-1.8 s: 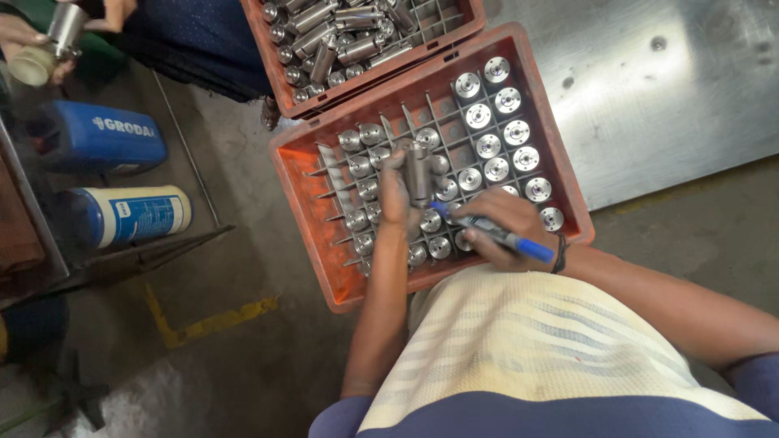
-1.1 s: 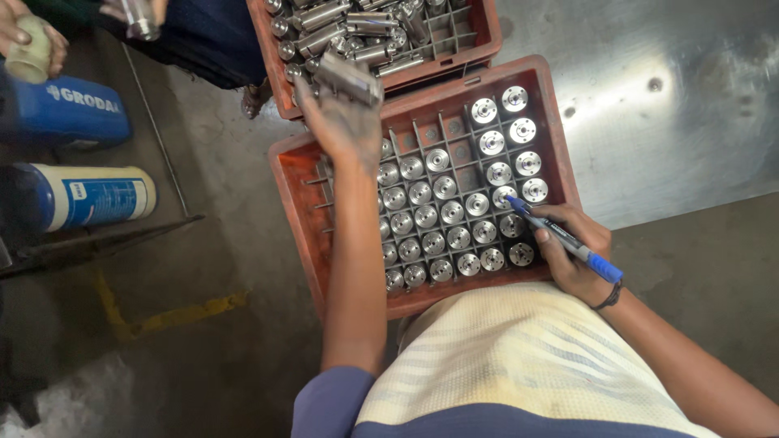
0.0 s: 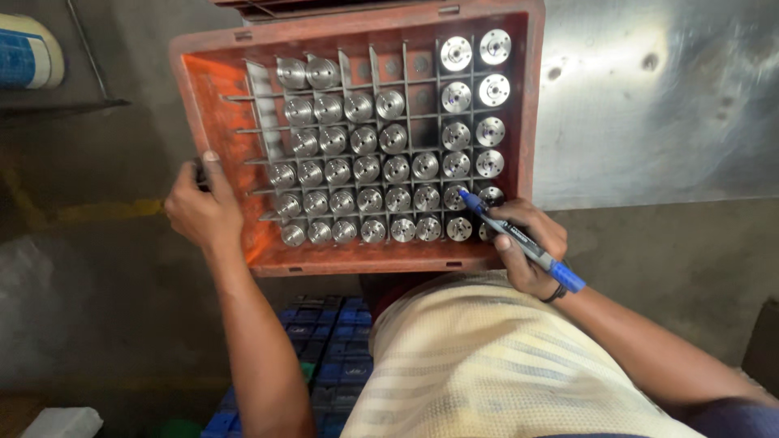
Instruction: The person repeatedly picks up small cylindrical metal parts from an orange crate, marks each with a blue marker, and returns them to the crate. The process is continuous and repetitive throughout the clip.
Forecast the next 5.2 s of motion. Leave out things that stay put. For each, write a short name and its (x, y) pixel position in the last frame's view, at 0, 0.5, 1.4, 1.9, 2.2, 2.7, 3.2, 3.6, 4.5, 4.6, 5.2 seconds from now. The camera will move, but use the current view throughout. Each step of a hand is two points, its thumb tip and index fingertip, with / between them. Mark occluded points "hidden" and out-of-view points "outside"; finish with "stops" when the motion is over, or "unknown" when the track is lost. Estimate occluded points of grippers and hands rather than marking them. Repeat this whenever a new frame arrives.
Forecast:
pair of steel cylinder parts: (285, 190) (285, 190) (289, 189) (274, 193) (290, 170) (356, 69) (372, 72) stops
steel cylinder part: (292, 232) (292, 232) (292, 232) (292, 232) (292, 232) (292, 232) (293, 237) (293, 240) (430, 145) (425, 140) (425, 140)
left hand: (210, 153)/(210, 173) (218, 162)/(227, 161) (304, 199)/(276, 160) (285, 210)/(266, 177) (275, 182)/(251, 144) (342, 115)/(322, 81) (289, 222)/(287, 198) (304, 247)/(291, 236) (421, 162)/(420, 148) (398, 163)/(397, 152) (287, 113)/(263, 81)

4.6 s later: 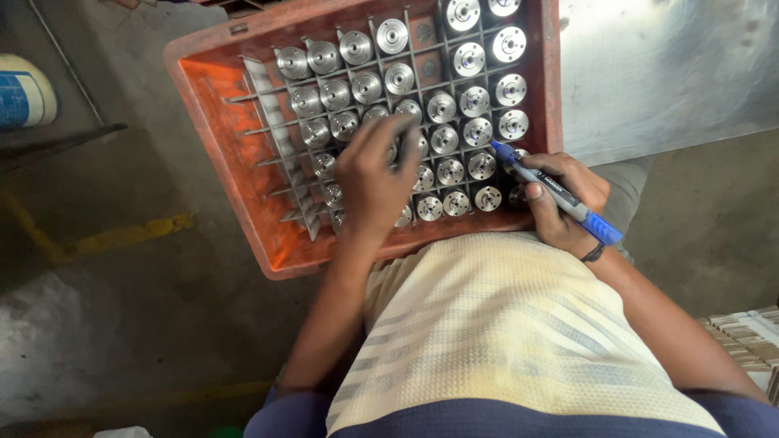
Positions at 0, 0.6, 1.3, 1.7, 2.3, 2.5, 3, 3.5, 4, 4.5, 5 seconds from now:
blue marker: (556, 193) (550, 193) (551, 194) (553, 193) (553, 192) (556, 193) (552, 190) (553, 191) (582, 189) (586, 238) (541, 260)
orange crate with divider grid: (374, 128) (378, 118) (381, 113) (376, 115) (379, 116) (383, 115) (379, 116) (374, 119) (378, 126) (401, 140) (408, 146)
steel cylinder part: (293, 63) (293, 63) (278, 68) (413, 50) (426, 27) (426, 27) (426, 27) (426, 27) (426, 27) hidden hidden
steel cylinder part: (306, 101) (306, 101) (306, 101) (306, 101) (306, 101) (306, 101) (297, 106) (426, 86) (430, 70) (430, 70) hidden
steel cylinder part: hidden hidden hidden hidden hidden hidden hidden hidden hidden (403, 191) (432, 171)
left hand: (414, 134)/(411, 123) (292, 101)/(262, 72) (263, 79)/(247, 67) (383, 88)/(379, 72) (373, 90)/(368, 84) (268, 130)/(262, 125) (308, 115)/(286, 100) (443, 88)/(428, 61) (402, 166)/(391, 155) (421, 195)/(404, 168) (417, 152)/(433, 141)
right hand: (528, 179)/(531, 161) (524, 177)/(525, 161) (524, 178)/(524, 162) (526, 178)/(527, 162) (527, 177)/(529, 161) (528, 176)/(530, 159) (526, 175)/(527, 158) (527, 174)/(528, 157) (565, 180)/(553, 160) (556, 226)/(552, 204) (504, 258)/(499, 239)

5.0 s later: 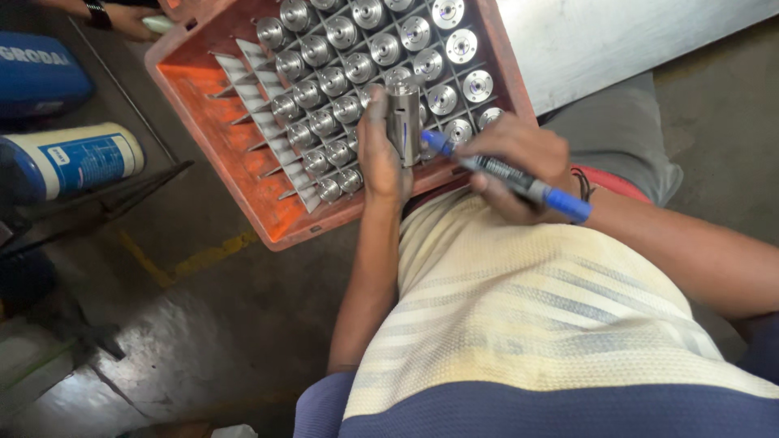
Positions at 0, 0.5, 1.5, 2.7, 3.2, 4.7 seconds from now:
blue marker: (506, 175) (532, 154) (511, 167) (523, 183) (491, 205) (438, 115)
steel cylinder part: (403, 118) (380, 136) hidden hidden hidden hidden
left hand: (378, 99)/(400, 88) (392, 130)/(366, 115) (371, 84)/(396, 85) (369, 136)/(381, 108) (393, 109)/(392, 87) (396, 142)/(379, 156)
right hand: (464, 180)/(456, 161) (494, 150)/(487, 130) (471, 171)/(463, 152) (489, 179)/(483, 160) (469, 195)/(458, 177) (422, 121)/(417, 94)

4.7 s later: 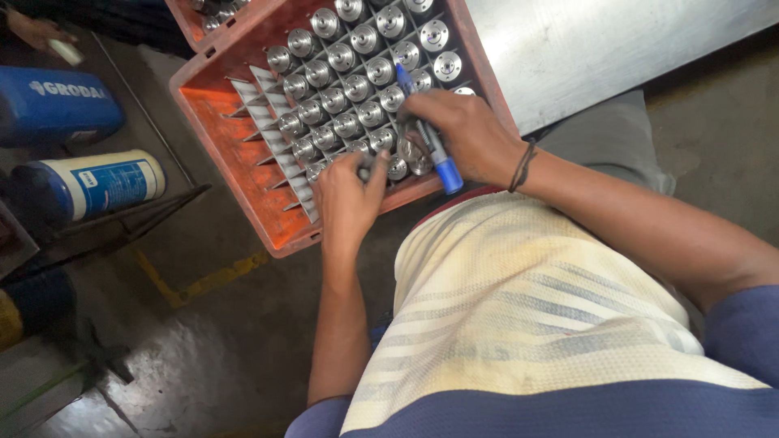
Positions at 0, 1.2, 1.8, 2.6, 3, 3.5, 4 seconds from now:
blue marker: (427, 131) (482, 194) (505, 182) (469, 201) (451, 211) (454, 210) (546, 63)
steel cylinder part: hidden (397, 141) (380, 139) hidden hidden hidden hidden
steel cylinder part: hidden hidden hidden (334, 183) (369, 149) (360, 162) hidden
left hand: (391, 157)/(376, 171) (366, 122)/(398, 112) (393, 141)/(384, 127) (350, 181)/(340, 157) (335, 132)/(351, 115) (351, 142)/(354, 133) (367, 156)/(340, 143)
right hand: (413, 137)/(407, 113) (445, 193)/(438, 178) (487, 161)/(484, 140) unknown

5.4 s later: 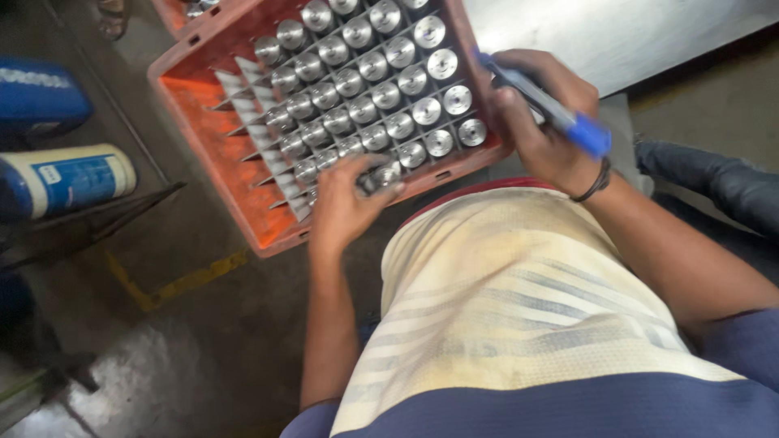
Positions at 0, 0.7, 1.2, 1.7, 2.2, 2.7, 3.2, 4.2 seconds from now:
blue marker: (544, 105) (535, 184) (494, 199) (550, 160) (514, 170) (508, 198) (543, 170) (545, 169)
steel cylinder part: (381, 178) (399, 103) (418, 121) (426, 115) hidden hidden hidden hidden
steel cylinder part: hidden hidden hidden hidden (440, 110) (439, 117) (424, 148) hidden
left hand: (397, 180)/(379, 155) (406, 94)/(408, 66) (413, 96)/(422, 83) (451, 124)/(424, 100) (422, 83)/(448, 78) (440, 98)/(436, 87) (442, 150)/(414, 128) (431, 150)/(421, 135)
right hand: (495, 101)/(490, 78) (497, 159)/(490, 138) (465, 184)/(461, 164) (517, 143)/(515, 122) (476, 173)/(474, 150) (477, 182)/(475, 162) (508, 157)/(510, 134) (509, 155)/(507, 134)

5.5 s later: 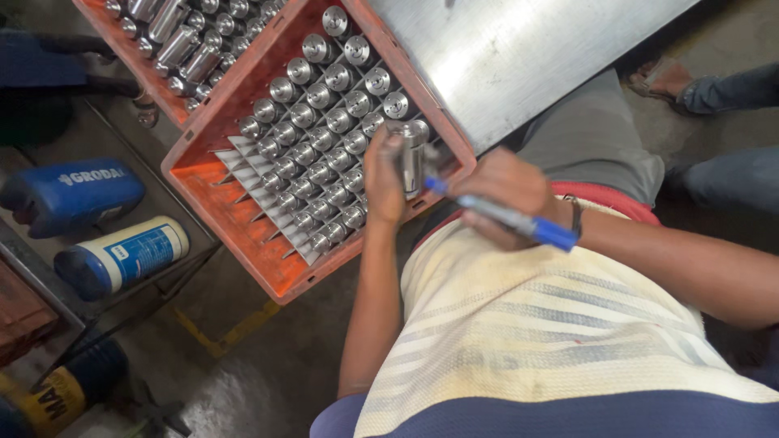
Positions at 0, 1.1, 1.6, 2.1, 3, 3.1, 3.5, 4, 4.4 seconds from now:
blue marker: (502, 215) (488, 188) (493, 181) (496, 186) (497, 171) (493, 173) (488, 170) (494, 167) (464, 201)
steel cylinder part: hidden (399, 145) (374, 131) hidden hidden hidden hidden hidden hidden
steel cylinder part: hidden hidden hidden (368, 114) (388, 119) (386, 106) hidden hidden hidden
steel cylinder part: hidden hidden hidden hidden hidden hidden hidden (324, 106) (387, 124)
left hand: (408, 139)/(415, 132) (379, 120)/(395, 110) (389, 136)/(359, 117) (367, 108)/(359, 85) (405, 121)/(379, 103) (396, 118)/(367, 100) (399, 123)/(368, 81) (333, 105)/(313, 89) (354, 95)/(390, 89)
right hand: (466, 206)/(458, 186) (446, 196)/(437, 179) (456, 175)/(450, 155) (455, 178)/(448, 157) (457, 168)/(453, 147) (457, 169)/(452, 149) (451, 168)/(443, 149) (450, 169)/(443, 147) (435, 184)/(424, 168)

